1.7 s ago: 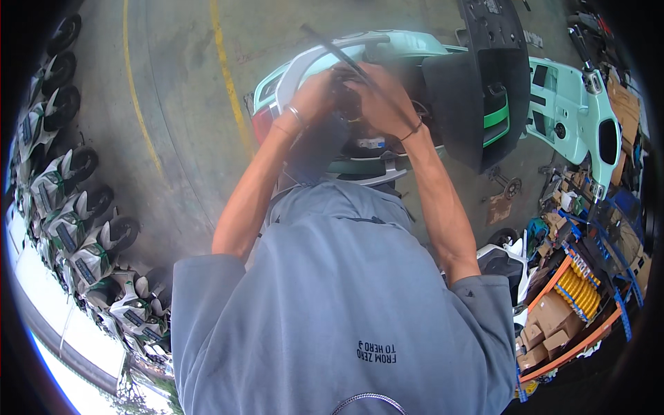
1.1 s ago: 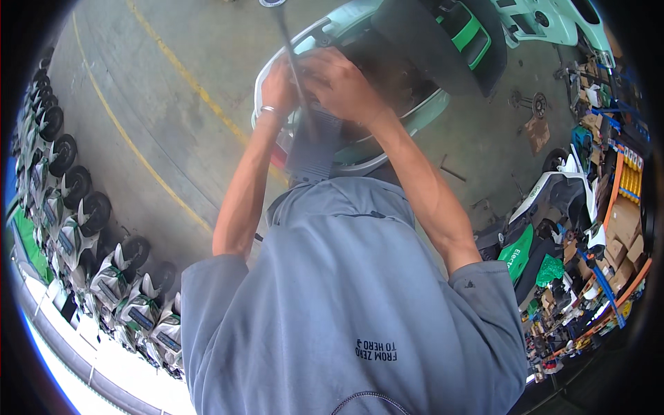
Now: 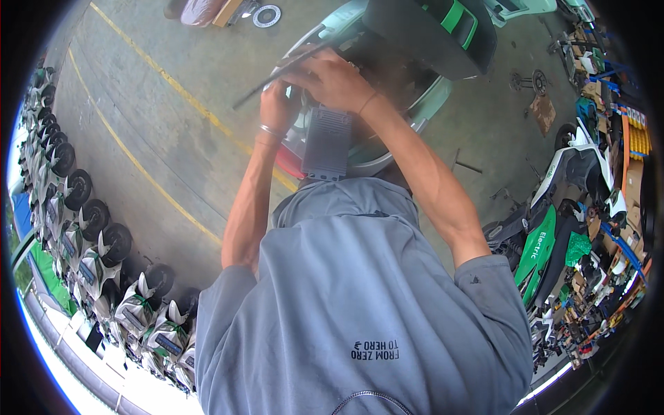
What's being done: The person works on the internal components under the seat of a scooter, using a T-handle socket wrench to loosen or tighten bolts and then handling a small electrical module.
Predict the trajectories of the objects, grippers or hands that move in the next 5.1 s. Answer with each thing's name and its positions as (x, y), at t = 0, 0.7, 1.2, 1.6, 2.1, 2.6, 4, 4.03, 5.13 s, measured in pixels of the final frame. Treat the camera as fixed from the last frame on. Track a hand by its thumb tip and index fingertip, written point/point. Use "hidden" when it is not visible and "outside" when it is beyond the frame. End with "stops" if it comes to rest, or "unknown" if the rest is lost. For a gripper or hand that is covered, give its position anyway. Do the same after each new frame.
T-handle socket wrench: (284, 73) (204, 102) (259, 158) (293, 172) (297, 171) (294, 172) (266, 178) (265, 178) (251, 173)
dark grey controller module with orange terminal: hidden hidden hidden hidden hidden hidden (346, 60) (347, 57) (411, 102)
left hand: (299, 89)/(295, 77) (221, 86)/(230, 83) (269, 156)/(273, 156) (297, 168)/(296, 167) (299, 163)/(300, 162) (297, 164)/(300, 163) (268, 173)/(285, 171) (268, 172)/(285, 171) (254, 168)/(271, 168)
right hand: (291, 81)/(288, 66) (369, 98)/(368, 77) (330, 82)/(333, 66) (323, 81)/(329, 70) (331, 80)/(333, 71) (332, 84)/(331, 71) (340, 65)/(336, 46) (342, 62)/(338, 44) (439, 88)/(442, 91)

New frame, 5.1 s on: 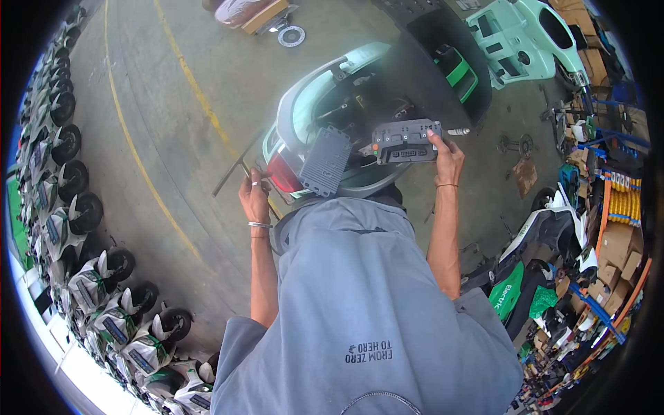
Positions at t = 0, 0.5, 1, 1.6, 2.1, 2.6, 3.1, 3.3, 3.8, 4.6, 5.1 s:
T-handle socket wrench: (248, 173) (250, 174) (264, 208) hidden hidden hidden hidden hidden hidden (343, 253) (389, 216)
dark grey controller module with orange terminal: (406, 142) (436, 201) (425, 222) (400, 203) (399, 195) (393, 199) (409, 199) (397, 200) (394, 199) (394, 199) hidden
left hand: (253, 169)/(267, 174) (254, 168)/(266, 176) (264, 196)/(270, 202) unknown
right hand: (432, 133)/(434, 137) (463, 211)/(457, 208) (435, 227)/(431, 231) (398, 206)/(404, 209) (400, 199)/(406, 199) (400, 192)/(407, 201) (396, 203)/(411, 209) (382, 204)/(394, 210) (386, 212)/(383, 215) (402, 208)/(398, 209) (441, 195)/(434, 189)

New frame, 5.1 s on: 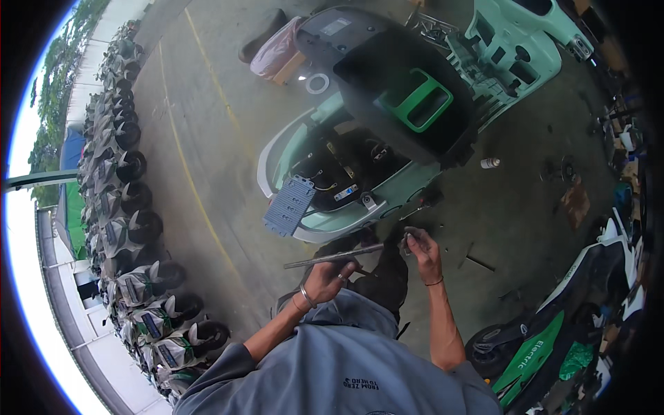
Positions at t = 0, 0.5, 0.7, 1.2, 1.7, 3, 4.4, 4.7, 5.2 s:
T-handle socket wrench: (334, 258) (323, 134) (410, 64) (395, 72) (399, 64) (468, 92) (444, 107) stops
blue-grey finned controller module: (289, 205) (289, 205) (295, 205) (293, 207) (298, 209) (305, 210) (322, 174) (319, 172) (353, 175)
left hand: (352, 267)/(354, 267) (300, 204)/(306, 192) (282, 202)/(284, 197) (260, 217)/(264, 215) (273, 214)/(270, 213) (281, 212)/(283, 213) (279, 189)/(294, 192) (305, 202)/(308, 200) (352, 217)/(347, 200)
right hand: (410, 239)/(406, 232) (364, 169)/(372, 164) (430, 95)/(435, 99) (409, 80)/(416, 80) (420, 72)/(424, 70) (480, 98)/(486, 88) (310, 185)/(336, 177) (306, 173)/(334, 171) (347, 151)/(365, 163)

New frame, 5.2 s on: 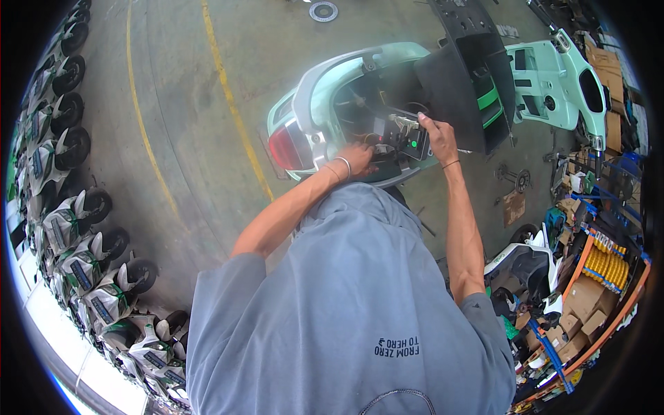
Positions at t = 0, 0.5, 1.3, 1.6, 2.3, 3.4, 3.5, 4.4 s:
blue-grey finned controller module: (405, 135) (402, 129) (392, 130) (386, 121) (384, 117) (397, 116) (403, 121) (415, 131)
left hand: (375, 171)/(370, 150) (374, 173)/(371, 158) (380, 151)/(369, 104) (370, 143)/(357, 106) (370, 133)/(363, 104) (366, 144)/(373, 107) (355, 141)/(363, 120) (344, 125)/(357, 97)
right hand: (422, 115)/(422, 129) (410, 113)/(417, 121) (403, 127)/(413, 127) (379, 111)/(394, 109) (379, 109)/(394, 105) (405, 119)/(403, 113) (412, 123)/(410, 115) (424, 136)/(420, 130)

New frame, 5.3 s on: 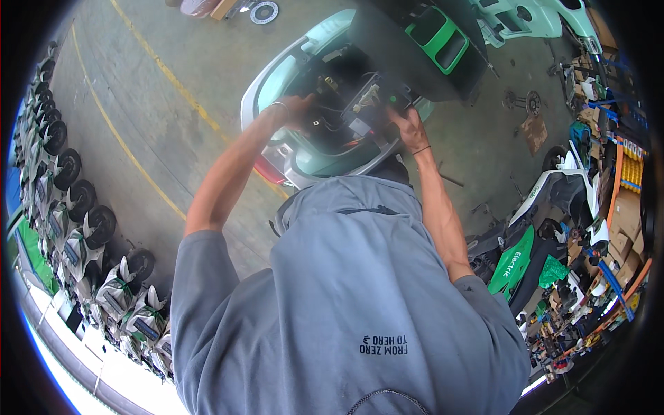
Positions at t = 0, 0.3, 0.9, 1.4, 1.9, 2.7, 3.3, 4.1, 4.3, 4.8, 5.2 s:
blue-grey finned controller module: (373, 106) (380, 109) (324, 109) (317, 110) (316, 108) (312, 110) (312, 111) (317, 111) (317, 111) (312, 114) (311, 113)
left hand: (306, 135)/(312, 98) (300, 124)/(307, 101) (299, 150)/(303, 139) (315, 150)/(308, 138) (315, 139)/(310, 132) (317, 143)/(314, 130) (308, 145)/(294, 122) (317, 137)/(298, 116) (313, 136)/(298, 121) (318, 134)/(297, 120) (320, 139)/(300, 124)
right hand: (388, 110)/(385, 103) (394, 110)/(391, 101) (329, 102)/(327, 93) (323, 103)/(323, 91) (319, 101)/(326, 86) (301, 109)/(313, 78) (307, 108)/(312, 92) (305, 111)/(323, 90) (305, 115)/(323, 94) (303, 112)/(315, 93) (303, 116)/(314, 96)

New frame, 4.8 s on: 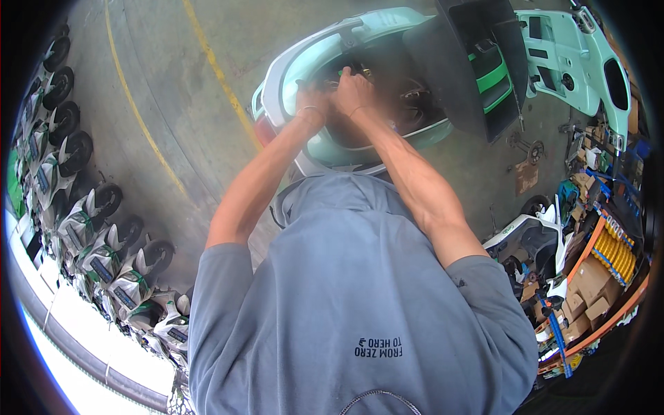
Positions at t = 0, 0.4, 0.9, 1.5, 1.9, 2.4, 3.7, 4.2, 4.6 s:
left hand: (335, 119)/(317, 96) (336, 124)/(320, 102) (333, 121)/(318, 93) (337, 130)/(321, 106) (344, 128)/(331, 100) (355, 131)/(342, 95) (359, 122)/(343, 96) stops
right hand: (330, 93)/(348, 78) (328, 96)/(346, 80) (326, 95)/(347, 78) (322, 92)/(345, 69) (392, 82)/(382, 73) (374, 70)/(370, 68) (331, 65)/(336, 60) stops

